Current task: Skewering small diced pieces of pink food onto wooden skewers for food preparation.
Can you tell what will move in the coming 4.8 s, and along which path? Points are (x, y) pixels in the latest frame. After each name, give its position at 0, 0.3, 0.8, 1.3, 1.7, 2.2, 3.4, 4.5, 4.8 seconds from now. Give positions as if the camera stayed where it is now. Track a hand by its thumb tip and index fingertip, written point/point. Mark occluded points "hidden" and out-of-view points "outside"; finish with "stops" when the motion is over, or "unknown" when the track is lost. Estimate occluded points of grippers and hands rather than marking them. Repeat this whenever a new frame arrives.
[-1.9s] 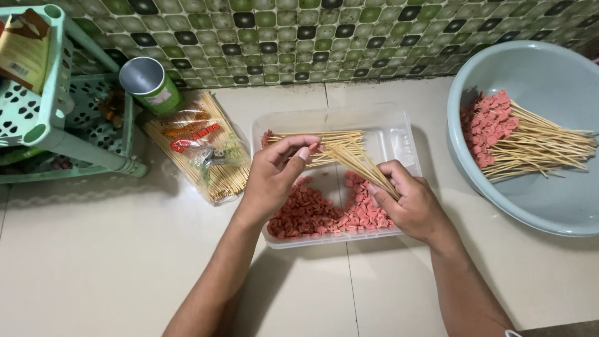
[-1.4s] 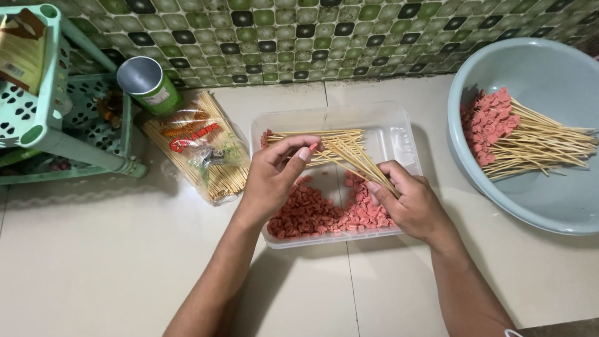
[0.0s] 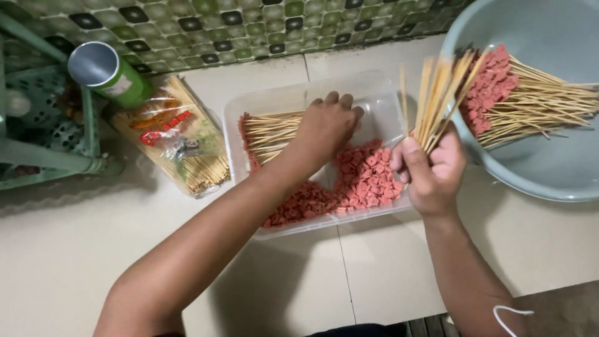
bundle of wooden skewers: (431, 117) (428, 121) (430, 121) (422, 123) (366, 144) (359, 145) (360, 145) (275, 121) (272, 121)
small pink food piece: hidden hidden hidden hidden (294, 114) (295, 117) (304, 121) hidden hidden
left hand: (348, 124)/(351, 118) (358, 128)/(362, 123) (348, 132)/(357, 125) (363, 132)/(365, 121) (299, 122)/(289, 107) (300, 127)/(289, 115) (301, 134)/(294, 123) (325, 218)/(310, 210) (323, 217)/(307, 212)
right hand: (407, 134)/(411, 138) (406, 138)/(407, 140) (409, 138)/(410, 141) (405, 141)/(405, 143) (368, 159)/(368, 155) (366, 160)/(363, 155) (363, 159)/(361, 155) (307, 128)/(302, 130) (310, 123)/(304, 127)

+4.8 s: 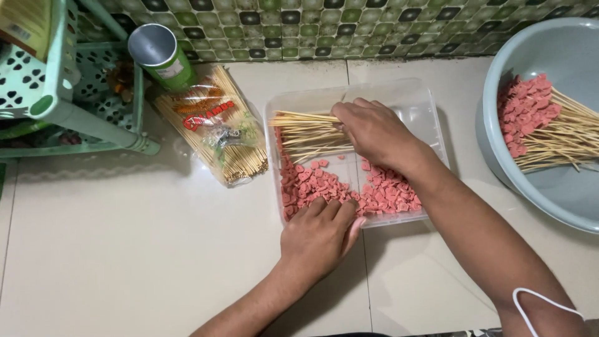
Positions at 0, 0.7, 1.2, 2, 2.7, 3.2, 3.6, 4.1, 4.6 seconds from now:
bundle of wooden skewers: (316, 120) (374, 131) (384, 147) (433, 132) (402, 156) stops
left hand: (362, 218)/(347, 211) (347, 211)/(345, 210) (321, 168)/(325, 169) (363, 160)/(373, 158) (350, 123)/(358, 117) (352, 129)/(358, 119) (353, 130)/(357, 119) (363, 135)/(364, 123) (354, 128)/(357, 123)
right hand: (353, 125)/(348, 129) (389, 157)/(387, 154) (398, 172)/(392, 167) (430, 158)/(416, 154) (407, 179)/(407, 169) stops

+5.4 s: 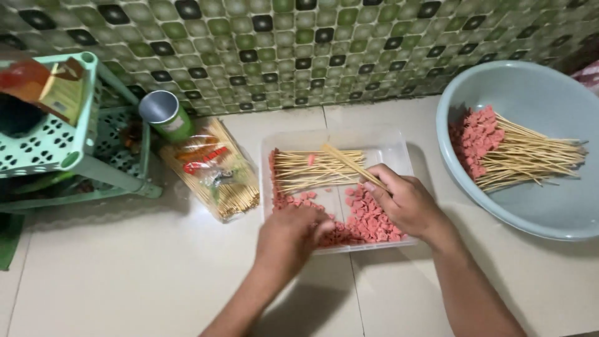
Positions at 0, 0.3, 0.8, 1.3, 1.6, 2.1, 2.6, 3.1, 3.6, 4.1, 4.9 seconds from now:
bundle of wooden skewers: (358, 168) (321, 147) (303, 156) (302, 155) (305, 149) (351, 157) (364, 169) (363, 169) (368, 168) (376, 174) (369, 185)
small pink food piece: hidden hidden hidden hidden hidden hidden hidden hidden (353, 187) (336, 205) (317, 169)
left hand: (336, 226)/(328, 226) (326, 228)/(319, 231) (326, 227)/(318, 232) (326, 234)/(324, 228) (326, 233)/(323, 229) (332, 211)/(336, 209) (338, 198)/(341, 196) (339, 199)/(345, 195) (348, 195)/(348, 183) (334, 217)/(335, 206) (317, 175)/(320, 166)
right hand: (367, 187)/(363, 182) (341, 161)/(350, 158) (332, 165)/(326, 164) (328, 158)/(321, 156) (330, 150)/(323, 148) (364, 183)/(356, 175) (378, 190)/(371, 181) (378, 189)/(372, 180) (380, 187)/(372, 178) (381, 190)/(375, 183) (380, 200)/(374, 190)

